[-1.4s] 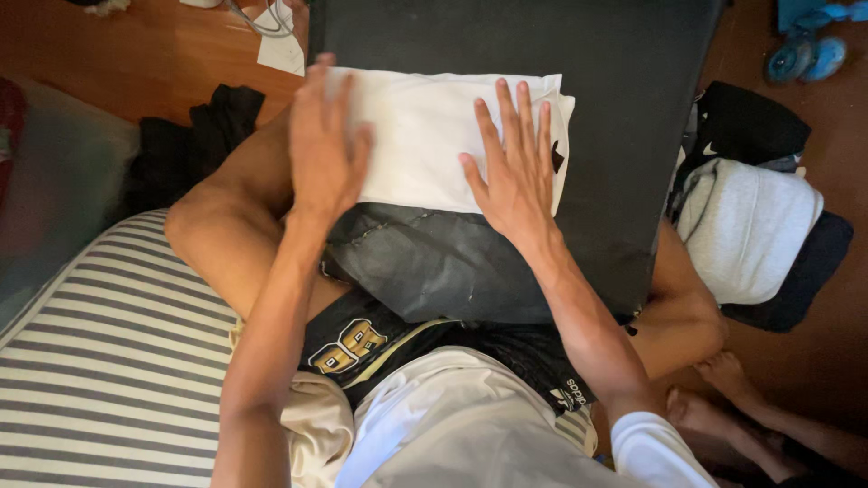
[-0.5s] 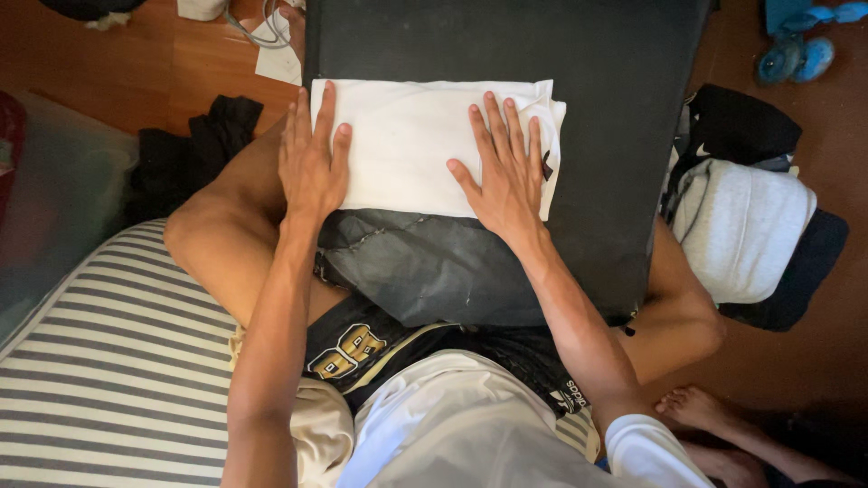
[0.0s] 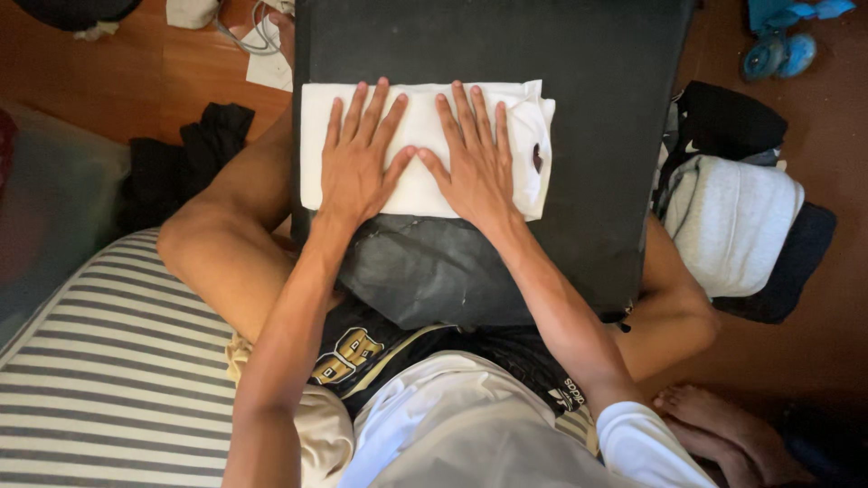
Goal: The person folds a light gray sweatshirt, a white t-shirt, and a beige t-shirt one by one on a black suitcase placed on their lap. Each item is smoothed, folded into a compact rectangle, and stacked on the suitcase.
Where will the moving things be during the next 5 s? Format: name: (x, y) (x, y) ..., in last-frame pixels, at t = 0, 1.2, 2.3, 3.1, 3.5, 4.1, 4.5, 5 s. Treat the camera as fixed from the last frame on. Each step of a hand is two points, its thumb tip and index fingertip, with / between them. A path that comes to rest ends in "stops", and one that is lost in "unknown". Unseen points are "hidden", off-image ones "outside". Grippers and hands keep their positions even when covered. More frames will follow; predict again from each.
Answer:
white t-shirt: (423, 149) (418, 129) (469, 148) (453, 149) (417, 158) (507, 166) (494, 155) (491, 151)
left hand: (410, 143)/(399, 90) (332, 152)/(321, 112) (444, 129)/(433, 75) (348, 134)/(343, 126) (351, 145)/(323, 123) (531, 133)/(509, 94) (500, 95)/(478, 91) (495, 103)/(472, 84)
right hand: (420, 153)/(445, 98) (483, 126)/(474, 55) (481, 144)/(518, 84) (438, 172)/(448, 120) (431, 176)/(427, 149) (546, 142)/(509, 133) (532, 141)/(518, 128) (531, 141)/(548, 147)

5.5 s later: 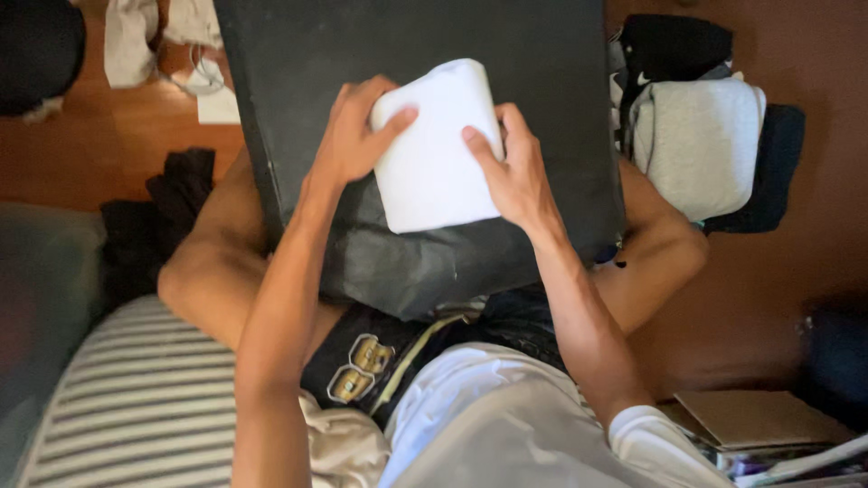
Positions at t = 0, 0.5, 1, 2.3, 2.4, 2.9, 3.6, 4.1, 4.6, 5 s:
white t-shirt: (434, 149) (498, 153) (468, 154) (674, 176) (690, 173) (656, 176) (695, 162) stops
beige t-shirt: (342, 442) (342, 442) (342, 442) (342, 442) (342, 442) (342, 442) (342, 442) (342, 442) (342, 442) outside
left hand: (418, 125)/(402, 105) (406, 216)/(421, 164) (393, 141)/(370, 107) (732, 92)/(745, 56) (753, 94)/(772, 50) (702, 169)/(741, 138) (672, 105)/(706, 58) (445, 165)/(428, 128) (294, 447)/(263, 434) outside
right hand: (467, 133)/(480, 132) (616, 76)/(591, 50) (587, 157)/(584, 138) (728, 240)/(727, 238) (741, 238)/(758, 243) (682, 212)/(733, 188) (681, 150)/(731, 106) (481, 170)/(493, 121) (317, 337)/(304, 299) outside

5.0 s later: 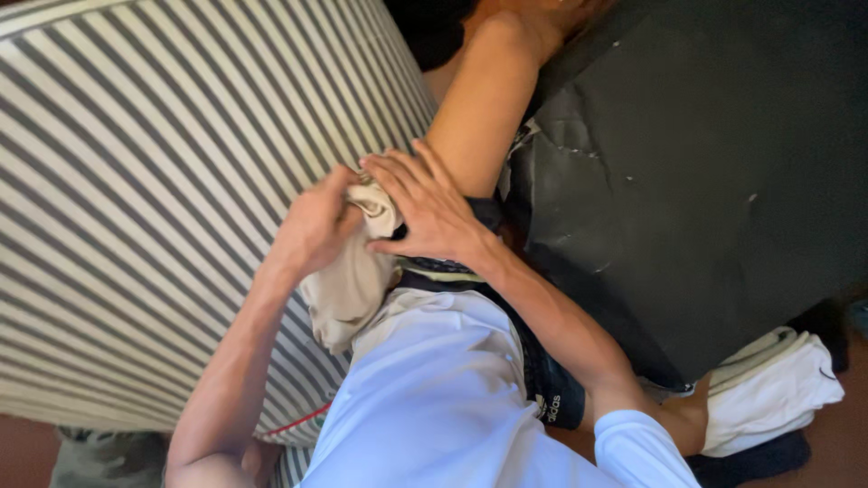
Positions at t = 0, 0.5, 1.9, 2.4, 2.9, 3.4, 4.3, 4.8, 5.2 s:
beige t-shirt: (350, 268) (638, 109) (841, 79) (834, 89) (848, 68) (827, 102) (743, 161) (740, 125) (758, 127)
left hand: (356, 210)/(354, 185) (649, 116)/(679, 10) outside outside outside outside (665, 148)/(703, 116) (709, 172)/(696, 166) (703, 242)/(732, 214)
right hand: (372, 244)/(369, 168) (746, 111)/(860, 46) unknown

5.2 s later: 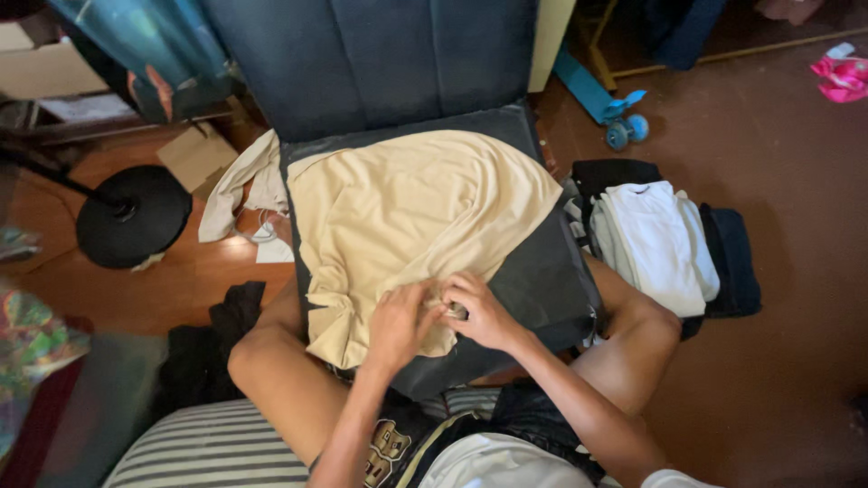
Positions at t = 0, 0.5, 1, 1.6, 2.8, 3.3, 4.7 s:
beige t-shirt: (407, 230) (392, 244) (375, 255) (375, 256) (457, 297) (451, 254) (419, 272)
left hand: (439, 312)/(430, 286) (381, 329)/(381, 343) (306, 272)/(299, 286) (371, 250)/(376, 253) (458, 318)/(457, 310) (396, 268)/(383, 255) (296, 215)/(295, 192)
right hand: (439, 326)/(448, 312) (492, 253)/(481, 238) (525, 172)/(499, 129) (452, 350)/(444, 336) (460, 259)/(449, 253) (470, 245)/(460, 240) (473, 205)/(464, 207)

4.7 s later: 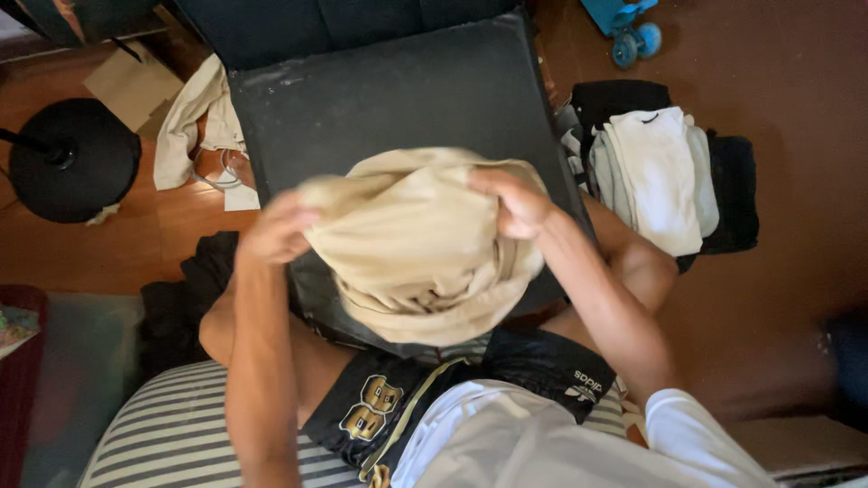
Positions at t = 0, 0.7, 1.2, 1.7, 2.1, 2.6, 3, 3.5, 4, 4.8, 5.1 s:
beige t-shirt: (423, 244) (367, 212) (361, 216) (364, 217) (392, 228) (409, 223) (410, 221) stops
left hand: (278, 179)/(275, 149) (403, 243)/(401, 211) (406, 218)/(393, 228) (399, 210)/(392, 229) (347, 177)/(339, 202) (390, 254)/(381, 232) (378, 258)/(373, 233) (362, 264)/(376, 248) (372, 223)/(381, 214) (391, 204)/(367, 184) (385, 217)/(374, 204)
right hand: (485, 168)/(474, 168) (469, 161)/(472, 147) (427, 206)/(425, 183) (404, 178)/(401, 161) (484, 164)/(479, 152) (551, 114)/(567, 65) (415, 238)/(401, 216) (461, 129)/(470, 119) (401, 207)/(405, 197) (423, 210)/(424, 204) (427, 197)/(428, 192)

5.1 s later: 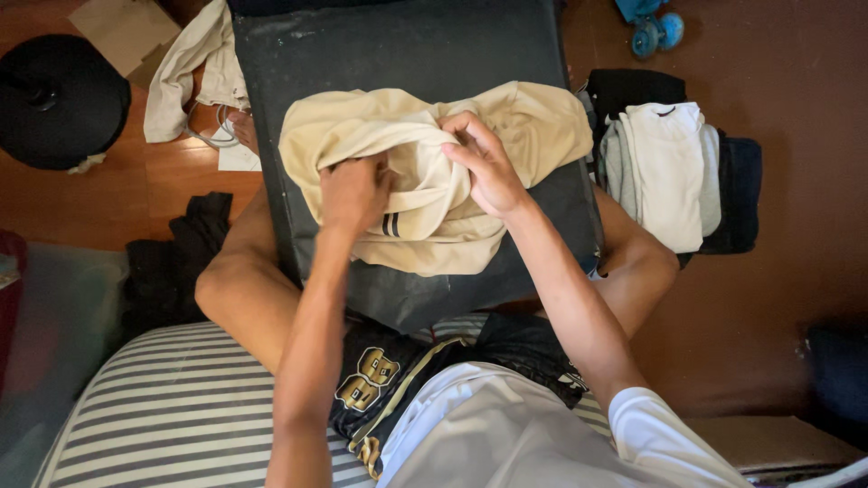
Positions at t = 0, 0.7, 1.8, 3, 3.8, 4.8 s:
beige t-shirt: (427, 174) (382, 178) (407, 178) (551, 28) (459, 138) (396, 157)
left hand: (395, 173)/(383, 159) (132, 206)/(100, 216) (306, 212)/(307, 188) outside (252, 57)/(268, 49) (308, 63)/(277, 31)
right hand: (445, 149)/(446, 143) (471, 127)/(466, 104) (537, 130)/(547, 122) outside (417, 297)/(419, 279) (504, 26)/(507, 3)

